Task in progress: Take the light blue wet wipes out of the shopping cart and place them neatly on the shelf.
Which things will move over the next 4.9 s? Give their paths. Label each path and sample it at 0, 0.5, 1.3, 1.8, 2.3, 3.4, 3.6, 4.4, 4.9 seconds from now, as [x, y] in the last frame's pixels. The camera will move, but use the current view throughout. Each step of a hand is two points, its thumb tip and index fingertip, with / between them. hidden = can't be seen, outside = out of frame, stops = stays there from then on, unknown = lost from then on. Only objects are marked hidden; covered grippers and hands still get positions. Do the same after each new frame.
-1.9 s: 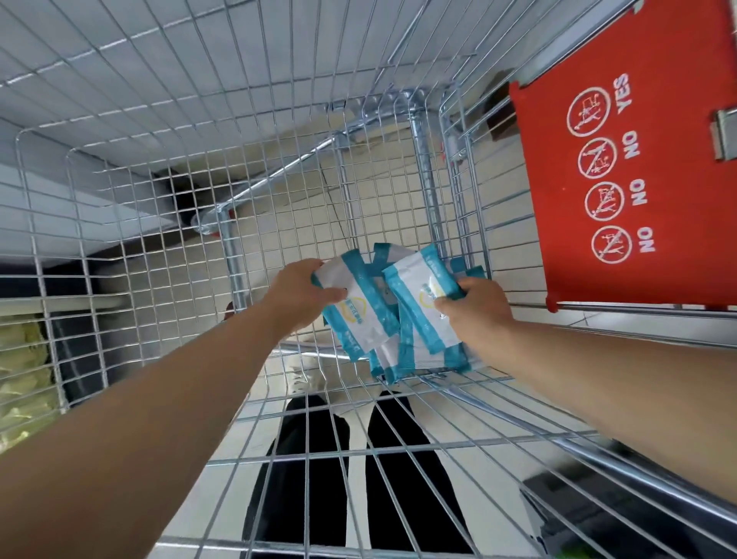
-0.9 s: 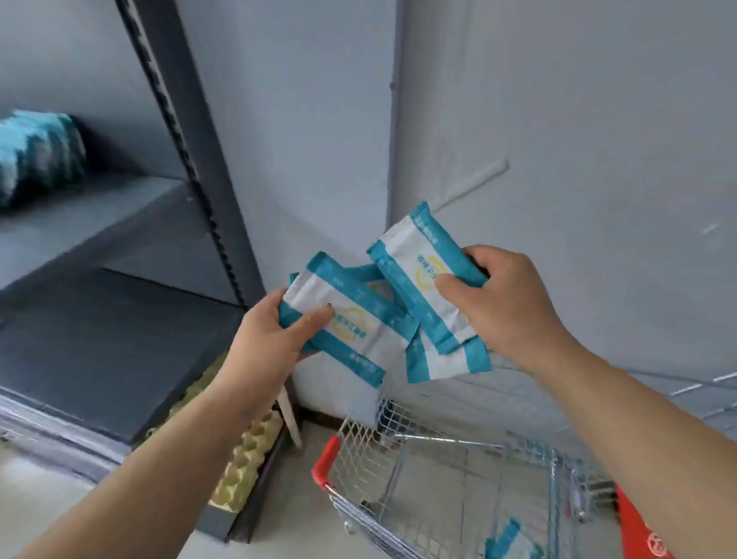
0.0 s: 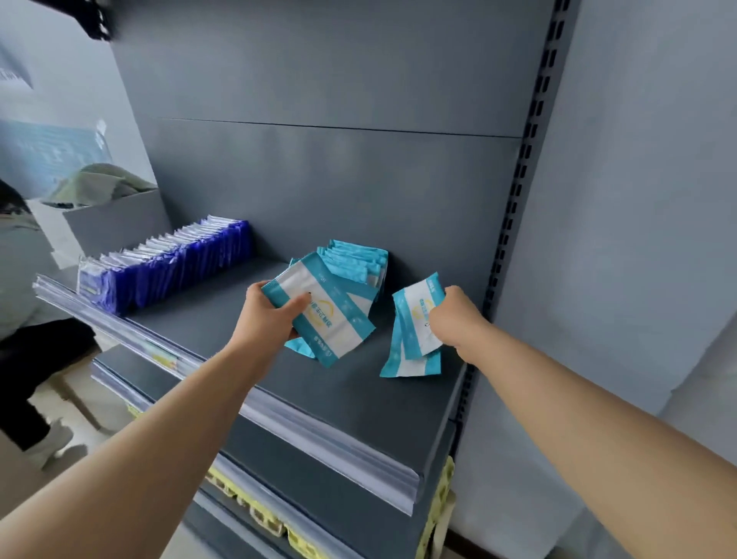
light blue wet wipes pack: [320, 309] [310, 287] [273, 277] [277, 318] [291, 296] hidden hidden hidden hidden
light blue wet wipes pack: [355, 295] [348, 289] [341, 259] [355, 288] [289, 323] [298, 315] hidden hidden hidden
light blue wet wipes pack: [421, 313] [414, 334] [414, 334] [414, 334] [414, 334] [365, 293] [320, 293] [272, 320] [265, 320]
light blue wet wipes pack: [411, 355] [424, 356] [424, 356] [424, 356] [424, 356] [342, 334] [299, 334] [282, 294] hidden
left hand: [306, 292]/[286, 283] [299, 267]/[301, 262] [266, 284]/[278, 269] [250, 322]/[278, 301] [277, 322]/[280, 296] [286, 298]/[287, 306] [283, 305]/[286, 311] [270, 322]/[267, 304] [262, 314]/[274, 292]
right hand: [437, 311]/[437, 304] [349, 283]/[354, 269] [363, 261]/[357, 258] [380, 281]/[377, 273] [311, 318]/[313, 309] [359, 310]/[369, 297] [317, 311]/[326, 298] [284, 331]/[320, 272] [280, 332]/[318, 295]

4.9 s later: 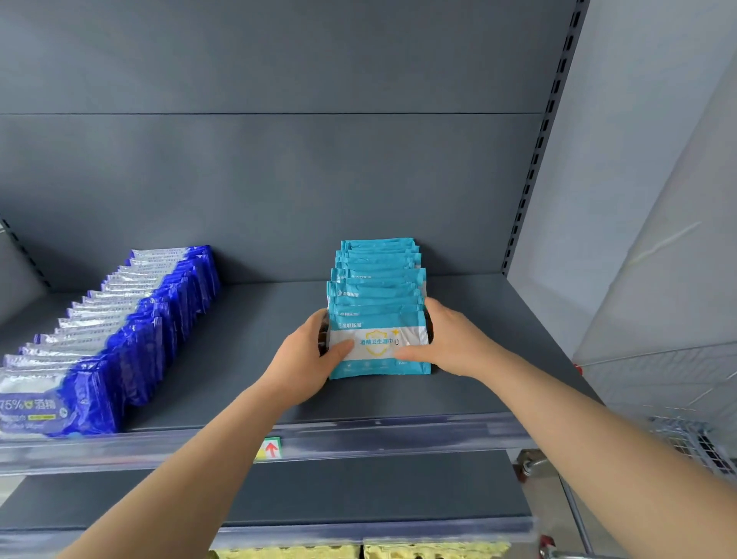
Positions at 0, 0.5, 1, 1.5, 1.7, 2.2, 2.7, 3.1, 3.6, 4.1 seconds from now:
light blue wet wipes pack: [379, 345] [376, 380] stops
light blue wet wipes pack: hidden hidden [733, 510] [733, 510] [733, 510] outside [723, 508] [731, 520] outside [736, 508]
left hand: [354, 343]/[337, 314] [509, 333]/[494, 318] outside outside outside [731, 506]/[708, 489] [710, 495]/[706, 497] [724, 512]/[718, 510] outside/[736, 525] outside/[727, 506]
right hand: [393, 352]/[401, 300] [540, 344]/[541, 310] outside outside outside outside outside outside outside outside

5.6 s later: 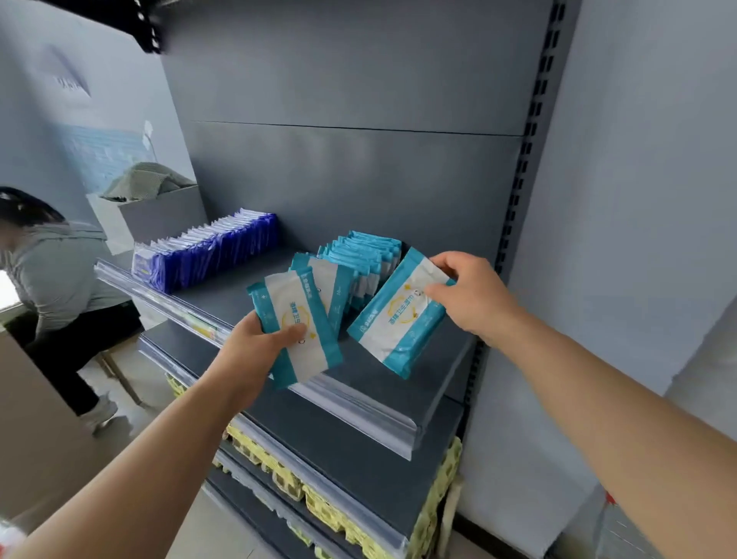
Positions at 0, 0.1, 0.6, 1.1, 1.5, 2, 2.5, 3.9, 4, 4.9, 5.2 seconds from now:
light blue wet wipes pack: [296, 324] [288, 311] [290, 279] [256, 264] [264, 275] [256, 265] [279, 288] hidden hidden hidden hidden
light blue wet wipes pack: [326, 288] [318, 280] [317, 258] [319, 255] [307, 265] [283, 289] [282, 317] [268, 291] [268, 291] hidden hidden
light blue wet wipes pack: [401, 311] [383, 313] [372, 328] [372, 328] [372, 328] [372, 328] [372, 328] [323, 299] [331, 301] [275, 313] [271, 318]
light blue wet wipes pack: hidden hidden [367, 348] [367, 348] hidden hidden hidden [295, 298] [287, 292] [292, 290] hidden
left hand: [305, 329]/[302, 314] [297, 315]/[295, 304] [296, 283]/[300, 274] [259, 256]/[267, 253] [269, 272]/[281, 262] [270, 270]/[278, 267] [276, 312]/[267, 313] [279, 299]/[279, 299] [273, 290]/[278, 290] [268, 294]/[268, 293] [269, 316]/[267, 282]
right hand: [430, 284]/[419, 274] [409, 286]/[401, 279] [342, 273]/[345, 267] [333, 272]/[330, 261] [309, 289]/[329, 261] [307, 282]/[311, 277] [307, 319]/[316, 316] [318, 308]/[325, 302] [330, 307]/[333, 302] [306, 323]/[321, 317] [301, 324]/[319, 310]

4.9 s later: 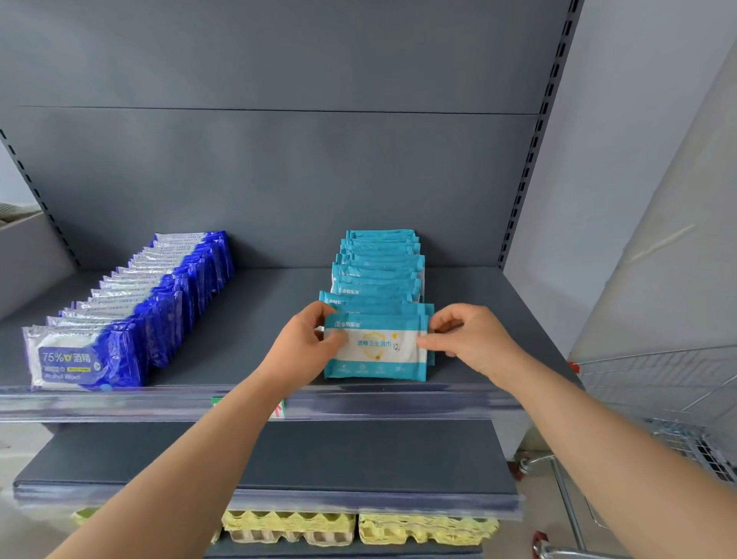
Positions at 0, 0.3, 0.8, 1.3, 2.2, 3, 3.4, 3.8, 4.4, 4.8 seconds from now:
light blue wet wipes pack: hidden hidden hidden hidden outside outside [723, 513] [704, 498] [699, 429] outside
left hand: [344, 327]/[344, 325] [364, 351]/[333, 313] [360, 347]/[328, 314] [569, 327]/[552, 307] outside [725, 530]/[698, 506] [706, 508]/[699, 507] [689, 490]/[689, 489] [698, 437]/[686, 428] [727, 385]/[718, 378]
right hand: [417, 342]/[427, 329] [406, 345]/[417, 322] [416, 350]/[429, 318] [632, 340]/[618, 313] outside outside outside outside outside/[735, 415] outside

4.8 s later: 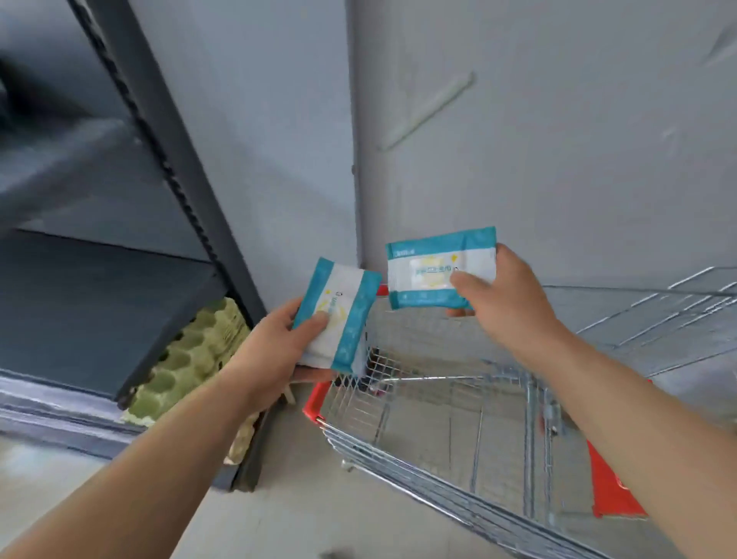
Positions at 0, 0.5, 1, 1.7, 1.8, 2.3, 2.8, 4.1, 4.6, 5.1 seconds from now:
light blue wet wipes pack: [336, 315] outside outside outside outside outside hidden hidden hidden hidden
light blue wet wipes pack: [441, 270] outside outside outside outside outside outside outside stops
left hand: [328, 316]/[335, 306] outside outside outside outside outside outside outside outside outside
right hand: [458, 278]/[455, 256] outside outside outside outside outside outside outside outside outside

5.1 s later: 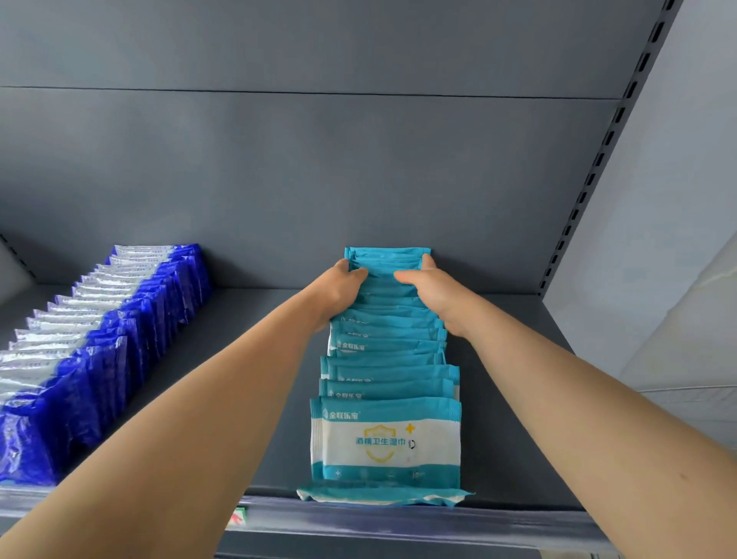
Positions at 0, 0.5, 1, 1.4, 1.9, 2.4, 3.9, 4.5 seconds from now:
light blue wet wipes pack: [383, 494] [383, 494] [378, 476] [380, 468] [380, 483] stops
left hand: [362, 268]/[362, 272] [357, 316]/[350, 288] [358, 467]/[329, 378] [360, 441]/[357, 399] [330, 384]/[315, 354] [347, 348]/[342, 330] [359, 272]/[366, 270] [356, 398]/[348, 317]
right hand: [398, 273]/[426, 255] [417, 327]/[443, 278] [393, 492]/[421, 365] [401, 445]/[394, 403] [396, 416]/[423, 354] [410, 341]/[407, 340] [410, 269]/[430, 254] [395, 363]/[417, 306]

